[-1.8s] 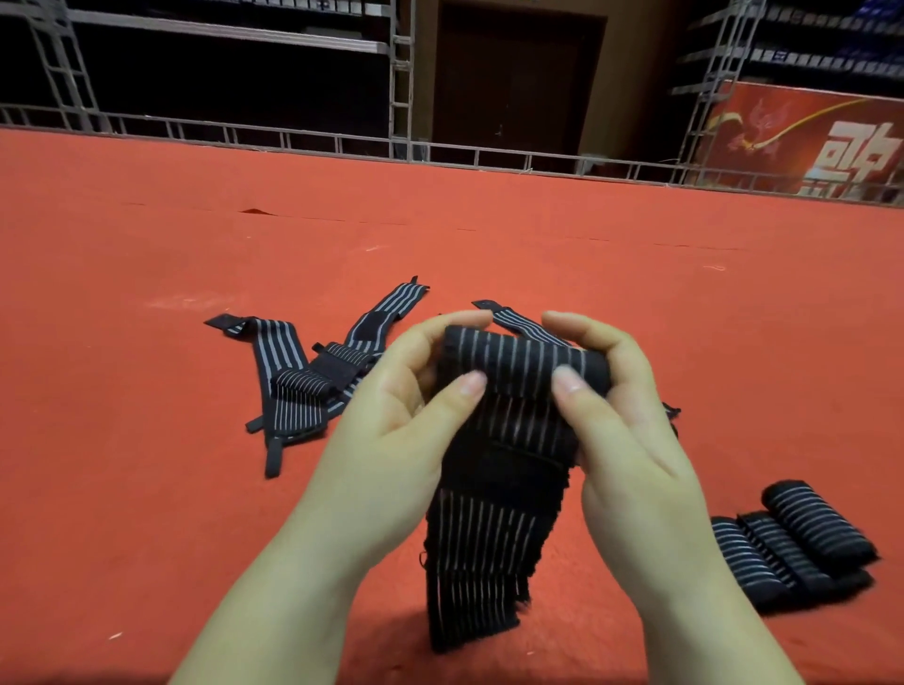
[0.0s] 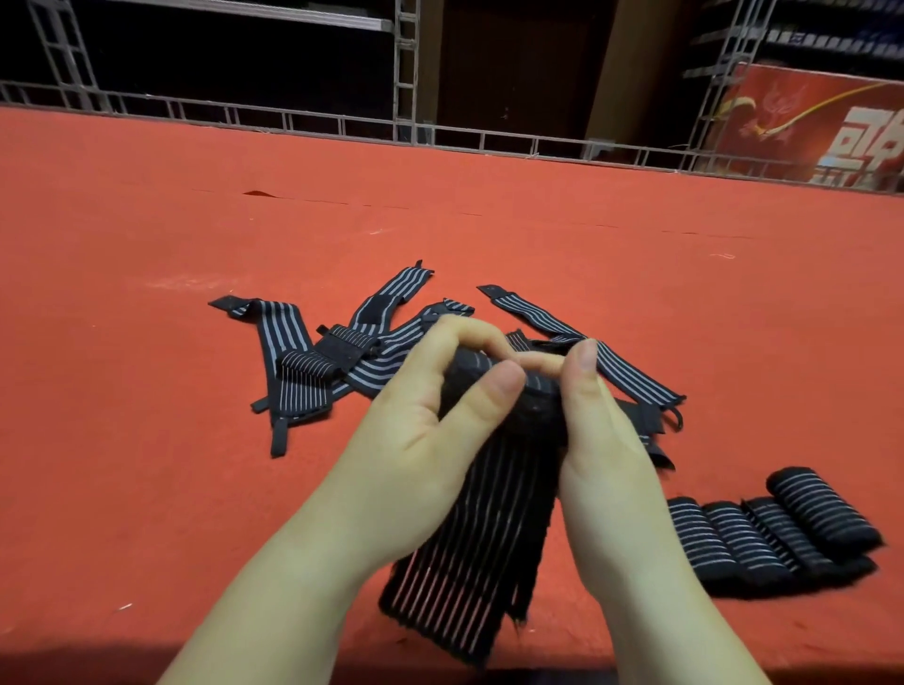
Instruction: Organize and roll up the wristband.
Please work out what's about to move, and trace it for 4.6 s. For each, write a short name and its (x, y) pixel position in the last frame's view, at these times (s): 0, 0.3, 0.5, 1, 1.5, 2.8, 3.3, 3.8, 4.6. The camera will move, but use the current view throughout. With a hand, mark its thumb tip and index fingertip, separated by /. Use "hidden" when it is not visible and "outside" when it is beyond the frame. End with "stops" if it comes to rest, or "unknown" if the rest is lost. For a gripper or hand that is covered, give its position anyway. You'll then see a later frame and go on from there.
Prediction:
black thin-striped wristband: hidden (501, 422) (509, 435) (512, 428) (528, 429) (534, 435) (552, 422) (563, 415) (792, 496)

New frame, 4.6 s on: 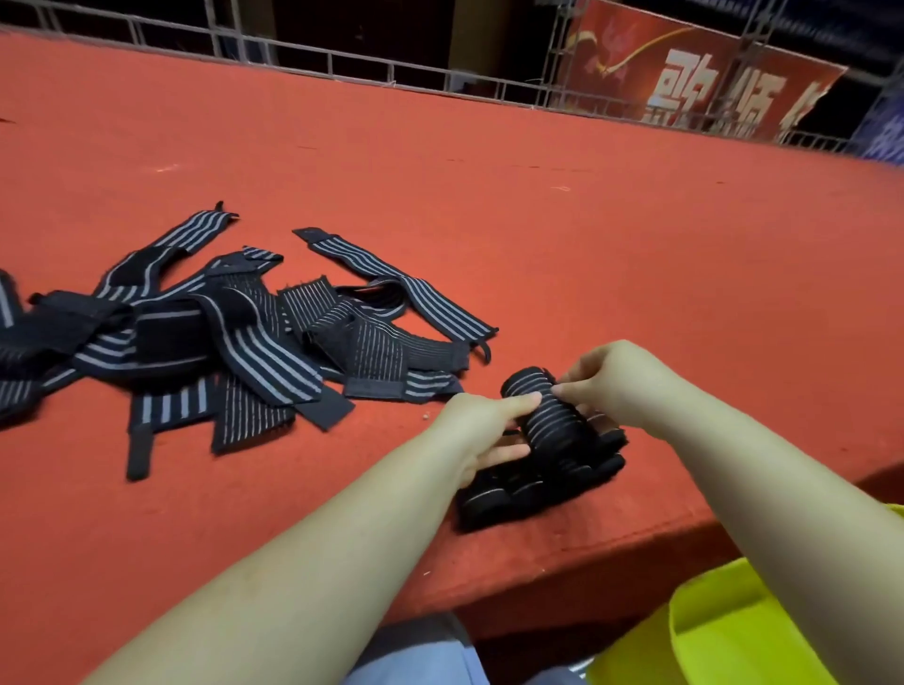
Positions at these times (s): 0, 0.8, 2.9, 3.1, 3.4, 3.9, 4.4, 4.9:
black thin-striped wristband: (548, 417) (547, 440) stops
black thin-striped wristband: (370, 353) (388, 345) outside outside outside outside stops
black thin-striped wristband with velcro patch: hidden hidden (365, 356) (365, 356) (365, 356) (365, 356) (349, 360) (258, 371)
left hand: (544, 395)/(532, 406) (440, 381)/(424, 369) (152, 553)/(126, 521) (150, 542)/(172, 501) (210, 513)/(234, 485) (286, 383)/(294, 362) (296, 383)/(319, 367) (204, 372)/(265, 385)
right hand: (551, 390)/(557, 394) (463, 377)/(466, 376) unknown

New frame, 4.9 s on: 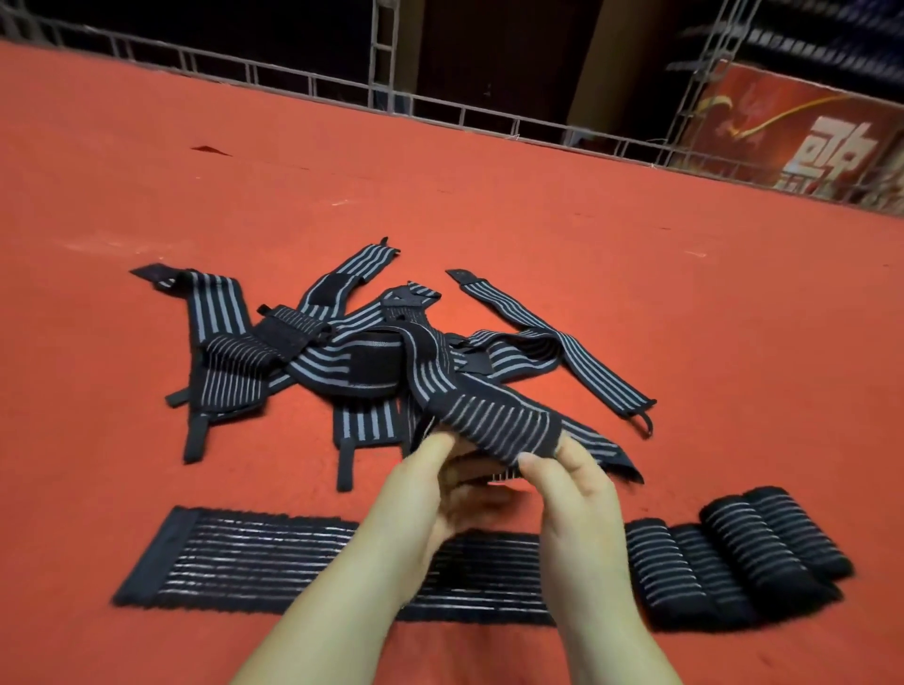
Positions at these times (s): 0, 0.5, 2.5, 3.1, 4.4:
black thin-striped wristband with velcro patch: (501, 424) (429, 505) (405, 493) (327, 529) (367, 542)
left hand: (459, 416)/(508, 439) (422, 527)/(449, 509) (236, 483)/(240, 453) (174, 525)/(174, 537) (154, 547)/(128, 560)
right hand: (508, 453)/(496, 442) (462, 470)/(409, 465) (303, 504)/(280, 529) (218, 517)/(260, 527) (402, 517)/(439, 513)

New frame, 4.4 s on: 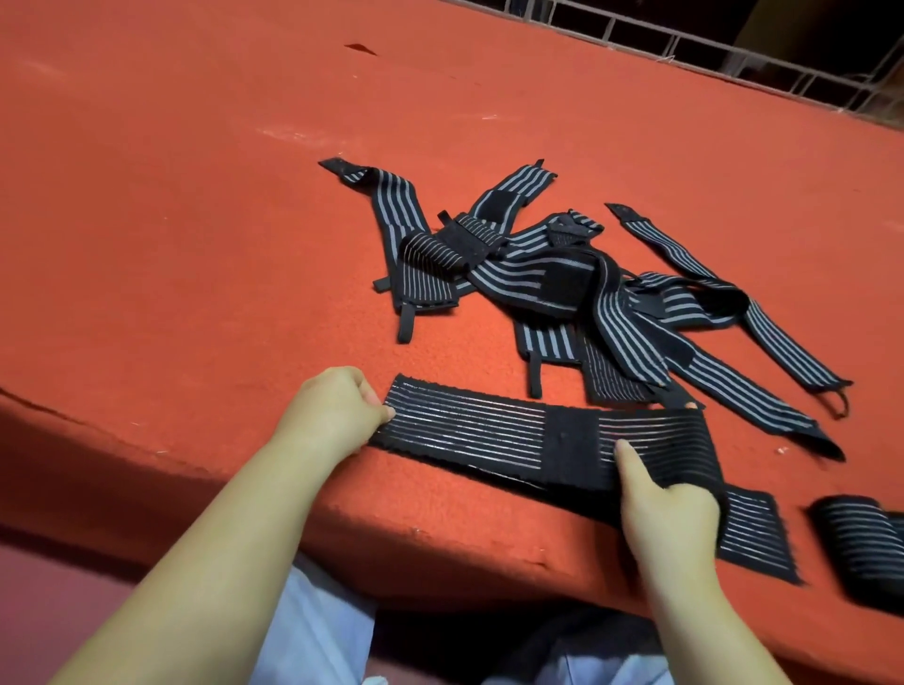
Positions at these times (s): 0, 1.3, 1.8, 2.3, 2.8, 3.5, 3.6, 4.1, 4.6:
black thin-striped wristband with velcro patch: (572, 446) (560, 464) (554, 598) (560, 541) (569, 533) (576, 516) (578, 517) (580, 510) (583, 505)
left hand: (388, 406)/(374, 411) (402, 405)/(370, 400) (546, 410)/(544, 416) (593, 436)/(595, 431) (602, 464)/(599, 439) (595, 434)/(599, 425) (589, 439)/(597, 423) (581, 438)/(593, 415) (581, 433)/(598, 414)
right hand: (619, 431)/(639, 438) (603, 456)/(611, 429) (581, 517)/(598, 505) (597, 438)/(594, 441) (613, 456)/(615, 444) (632, 437)/(606, 442) (642, 434)/(610, 445) (625, 460)/(625, 422) (623, 450)/(624, 422)

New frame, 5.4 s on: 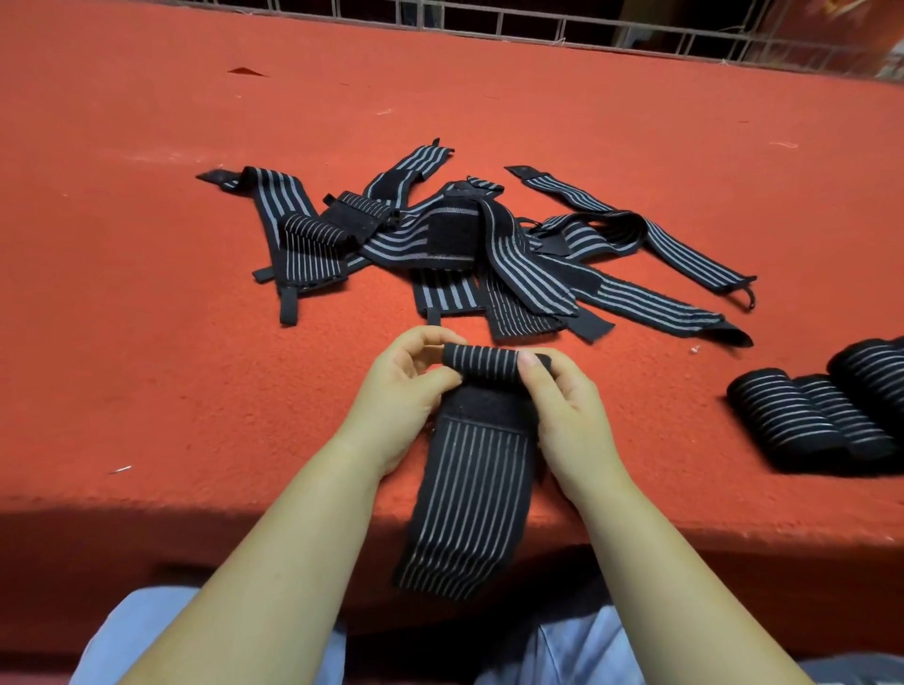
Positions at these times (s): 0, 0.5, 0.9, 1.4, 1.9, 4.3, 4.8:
black thin-striped wristband with velcro patch: (484, 424) (492, 420) (495, 420) (506, 417) (513, 408) hidden hidden
left hand: (460, 374)/(467, 345) (467, 383)/(475, 343) (469, 385)/(472, 351) (480, 376)/(484, 336) (482, 380)/(488, 340) unknown
right hand: (515, 354)/(499, 356) (513, 352)/(508, 353) (507, 362)/(510, 351) (512, 359)/(521, 335) (512, 371)/(526, 344) unknown

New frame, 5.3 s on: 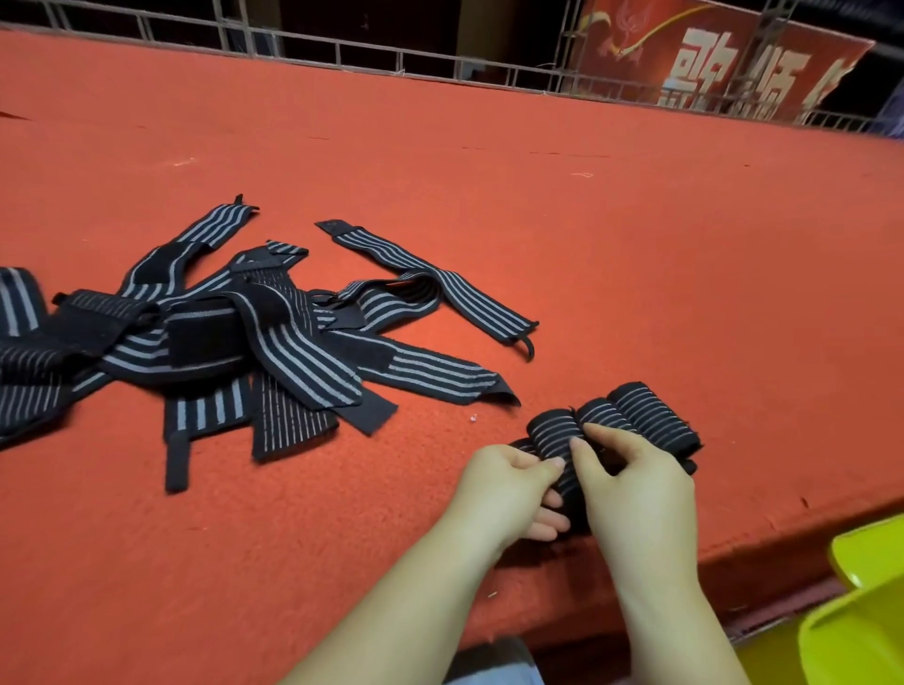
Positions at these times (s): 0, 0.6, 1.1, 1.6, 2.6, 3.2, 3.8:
black thin-striped wristband: (288, 412) (288, 412) (288, 412) (288, 412) (288, 412) (287, 361) (347, 441)
black wrist wrap with wide grey stripes: (297, 356) (297, 356) (297, 356) (286, 337) (190, 335) (167, 383) (167, 383)

